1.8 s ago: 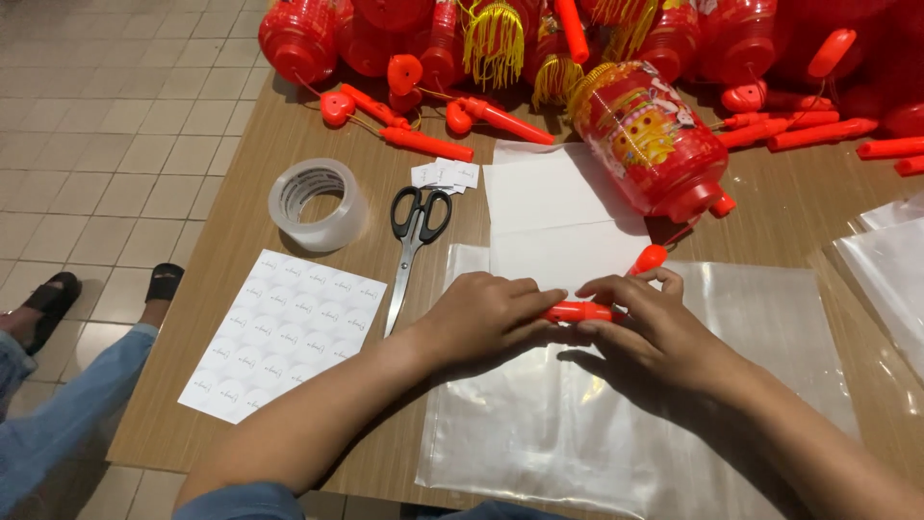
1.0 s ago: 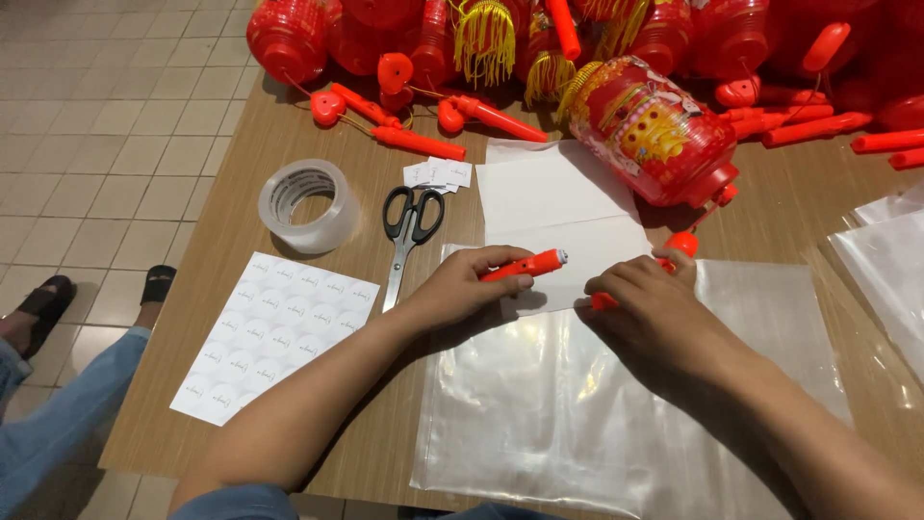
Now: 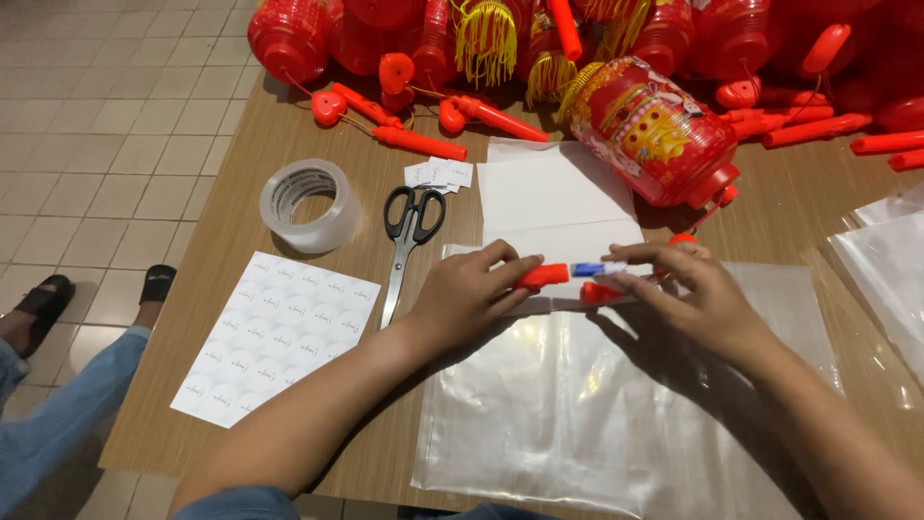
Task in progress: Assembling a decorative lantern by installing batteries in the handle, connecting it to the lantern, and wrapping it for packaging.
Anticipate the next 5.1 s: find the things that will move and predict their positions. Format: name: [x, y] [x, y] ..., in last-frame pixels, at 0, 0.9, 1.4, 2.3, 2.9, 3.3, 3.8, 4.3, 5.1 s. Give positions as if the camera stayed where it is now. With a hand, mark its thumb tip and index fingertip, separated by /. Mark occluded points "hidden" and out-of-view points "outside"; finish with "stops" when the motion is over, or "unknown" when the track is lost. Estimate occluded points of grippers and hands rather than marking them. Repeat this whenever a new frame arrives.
red tube lantern handle: [534, 276] [532, 274] [534, 273] [531, 284] [565, 308] [610, 288] [708, 273] [620, 354] [808, 217]
blue and white AA battery: [598, 269] [732, 212] stops
blue and white AA battery: hidden hidden hidden hidden hidden hidden [562, 290] [582, 351] [764, 215]
left hand: [531, 292]/[537, 261] [519, 290]/[537, 262] [526, 291]/[539, 266] [513, 287]/[541, 267] [560, 326]/[579, 286] [528, 260]/[566, 285] [552, 294]/[557, 285] [583, 357]/[576, 322] [571, 355]/[566, 323]
right hand: [620, 283]/[610, 259] [726, 216]/[730, 201] [723, 224]/[724, 207] [722, 242]/[763, 211] [604, 341]/[579, 305] [632, 288]/[630, 273] [718, 239]/[693, 222] [577, 368]/[566, 320] [753, 223]/[774, 217]

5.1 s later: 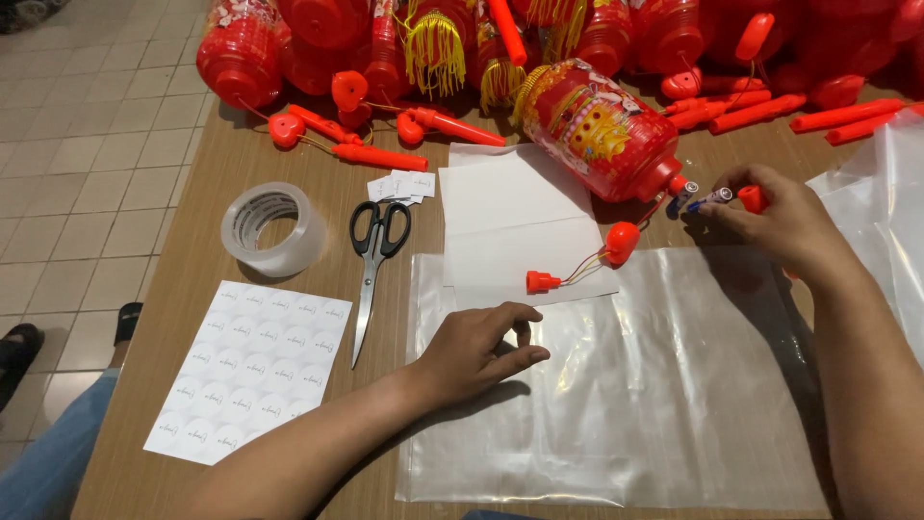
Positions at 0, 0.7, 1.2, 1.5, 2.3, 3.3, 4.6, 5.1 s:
red tube lantern handle: [752, 199] [780, 207] [554, 328] [521, 289] [476, 258] [480, 264] [501, 303] [510, 305]
small red wired handle cap: [541, 282] [541, 282] [541, 282] [541, 282] [543, 263] [547, 266] [542, 291] [550, 293]
left hand: [541, 355]/[535, 324] [526, 335]/[523, 302] [551, 360]/[543, 306] [530, 323]/[514, 263] [499, 280]/[485, 255] [504, 281]/[489, 260] [506, 314]/[522, 328] [506, 317]/[525, 326]
right hand: [704, 209]/[723, 202] [731, 176]/[749, 171] [531, 271]/[534, 285] [559, 234]/[546, 233] [540, 284]/[532, 247] [542, 289]/[531, 257] [536, 311]/[529, 289] [547, 310]/[541, 294]

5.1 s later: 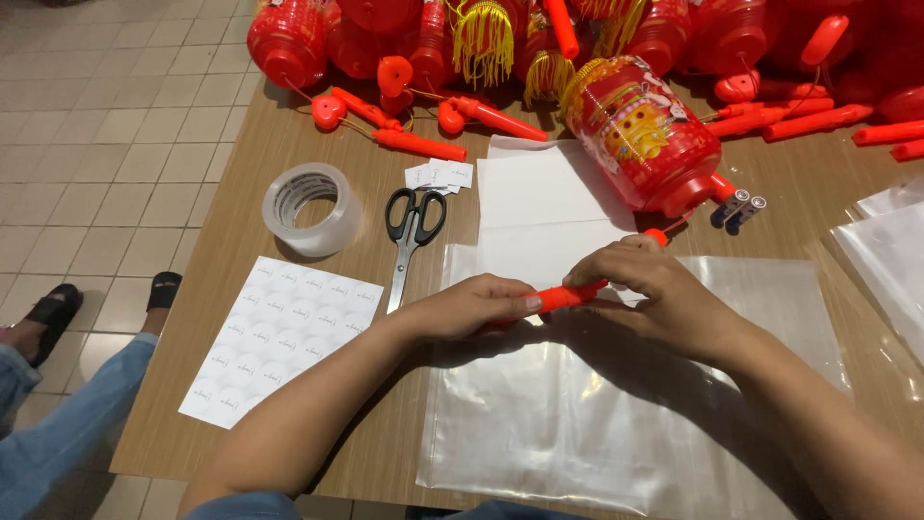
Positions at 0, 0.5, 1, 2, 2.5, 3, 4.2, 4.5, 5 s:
red tube lantern handle: [546, 300] [539, 300] [537, 301] [531, 299] [536, 307] [533, 305] [551, 350] [549, 346] [537, 349]
small red wired handle cap: [588, 292] [584, 294] [583, 293] [578, 290] [582, 302] [583, 299] [595, 357] [593, 348] [590, 348]
white tissue sheet: [552, 224] [552, 224] [552, 224] [552, 224] [552, 224] [552, 224] [532, 231] [544, 225] [568, 199]
left hand: [542, 312]/[559, 323] [546, 308]/[556, 316] [550, 326]/[548, 290] [546, 314]/[542, 285] [547, 329]/[546, 295] [545, 322]/[543, 291] [549, 360]/[557, 334] [551, 354]/[558, 330] [563, 356]/[553, 297]
right hand: [583, 309]/[578, 293] [579, 311]/[573, 294] [579, 310]/[578, 304] [579, 320]/[566, 284] [577, 318]/[572, 304] [572, 331]/[560, 286] [542, 278]/[537, 249] [559, 245]/[548, 240] [589, 186]/[576, 184]

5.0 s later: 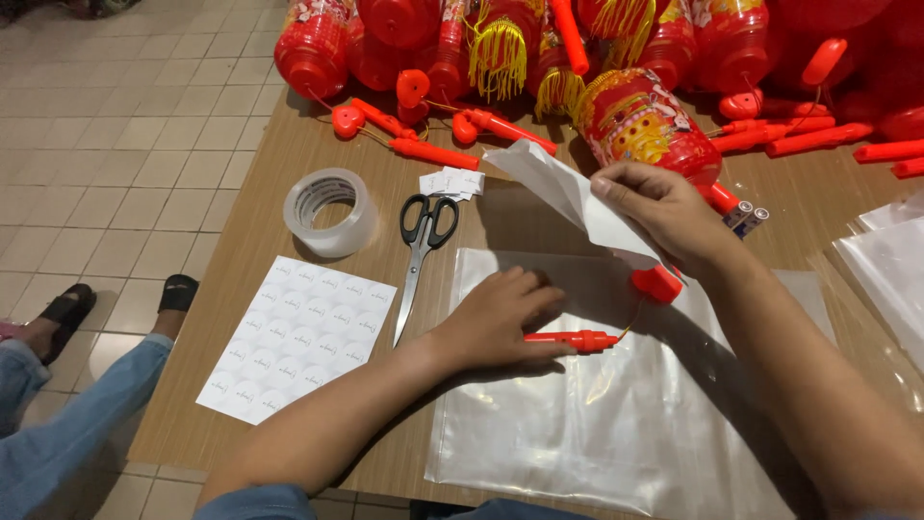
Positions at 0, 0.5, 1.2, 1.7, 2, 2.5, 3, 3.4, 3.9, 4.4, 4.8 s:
red tube lantern handle: [549, 341] [542, 351] [542, 351] [542, 351] [542, 350] [538, 337] [533, 323] [547, 316] [566, 306] [587, 296] [575, 311]
small red wired handle cap: [599, 341] [600, 343] [600, 346] [600, 346] [597, 345] hidden hidden hidden hidden [641, 309] [597, 335]
white tissue sheet: [580, 199] [554, 300] [650, 174] [542, 262] [414, 172] [604, 336] [611, 348] [606, 329] [601, 347] [550, 253] [554, 275]
white tissue sheet: [534, 166] [560, 221] [471, 200] [476, 206] stops
left hand: [572, 354]/[562, 297] [508, 258]/[513, 255] [400, 177]/[388, 184] [527, 254]/[540, 247] [402, 185]/[405, 183] [573, 346]/[585, 333] [567, 329]/[605, 320] [556, 353]/[578, 321] [561, 358]/[561, 340] [546, 281]/[545, 280] [554, 281]/[562, 244]
right hand: [598, 191]/[586, 189] [546, 270]/[525, 256] [698, 154]/[702, 161] [581, 265]/[557, 234] [595, 363]/[587, 323] [608, 343]/[607, 337] [597, 351]/[597, 337] [607, 347]/[591, 324] [618, 330]/[599, 323] [631, 328]/[632, 310] [586, 356]/[580, 333]

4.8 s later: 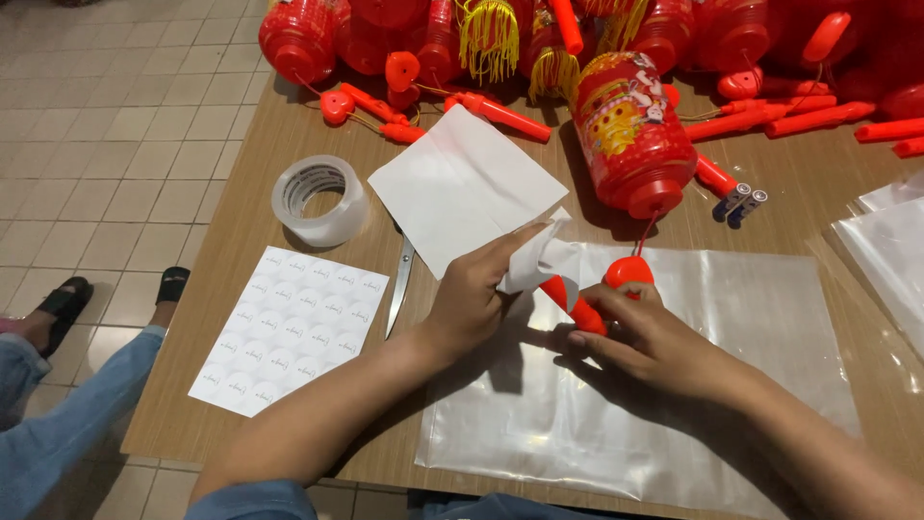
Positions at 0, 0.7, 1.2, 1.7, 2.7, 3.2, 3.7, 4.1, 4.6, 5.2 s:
red decorated plastic lantern: [632, 134] [609, 157] [619, 220] [602, 216] [583, 201] [591, 188] [591, 189] [591, 181] [602, 201] [561, 212]
red tube lantern handle: [566, 298] [700, 169] [727, 285] [666, 280] [718, 373] [762, 452] stops
small red wired handle cap: [589, 321] [611, 256] [622, 285] [608, 278] hidden hidden hidden [696, 420] stops
white tissue sheet: [543, 260] [537, 250] [531, 222] [554, 237] [566, 252] [598, 281] [587, 294] [576, 270] [477, 201] [483, 175]
left hand: [544, 266]/[552, 228] [532, 269]/[596, 239] [510, 238]/[533, 253] [518, 242]/[530, 254] [530, 268]/[551, 242] [550, 304]/[578, 270] [529, 298]/[560, 256] [531, 260]/[558, 231] [450, 193]/[466, 186] [453, 218]/[465, 163]
right hand: [578, 343]/[572, 319] [633, 243]/[603, 231] [656, 297]/[640, 270] [698, 270]/[704, 270] [536, 301]/[551, 270] [589, 277]/[583, 258] [573, 293]/[565, 291] [588, 261]/[583, 270] [624, 365]/[620, 376] [581, 296]/[626, 208]

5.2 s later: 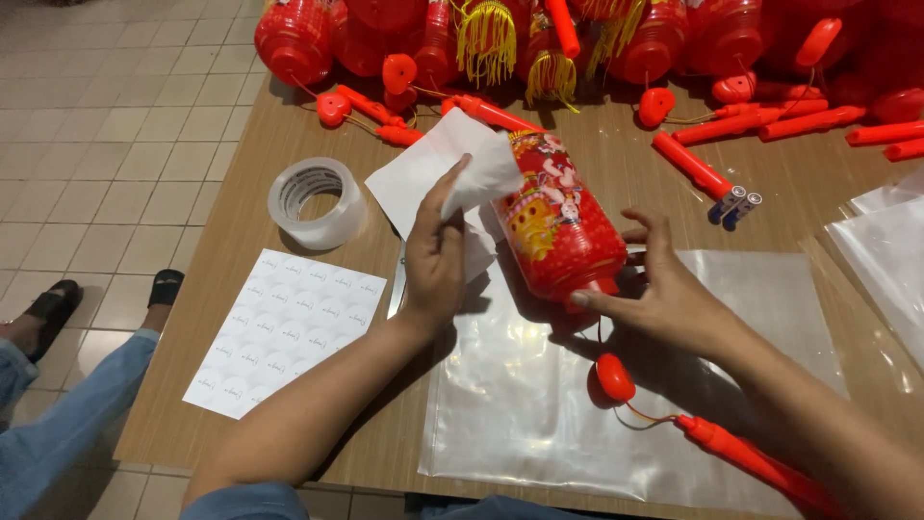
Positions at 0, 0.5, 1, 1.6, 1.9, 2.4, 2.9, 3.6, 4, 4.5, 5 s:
red decorated plastic lantern: [557, 217] [540, 273] [541, 271] [521, 257] [538, 267] [534, 270] [509, 260] [527, 272] [508, 262] [523, 268] [513, 269]
white tissue sheet: [479, 181] [497, 230] [499, 235] [533, 266] [504, 235] [500, 230] [544, 284] [505, 243] [522, 263] [490, 227] [535, 279]
left hand: [449, 223]/[462, 168] [525, 244]/[533, 202] [531, 259]/[542, 206] [559, 295]/[579, 239] [518, 249]/[525, 206] [515, 243]/[514, 200] [579, 324]/[592, 259] [533, 262]/[528, 211] [564, 295]/[574, 241] [509, 235]/[503, 205] [573, 304]/[585, 251]
right hand: [578, 300]/[621, 212] [571, 344]/[571, 231] [585, 334]/[588, 234] [579, 341]/[591, 244] [576, 344]/[601, 217] [571, 333]/[587, 235] [565, 320]/[557, 232] [574, 338]/[579, 235] [558, 331]/[567, 235] [566, 321]/[570, 241] [587, 354]/[588, 235]

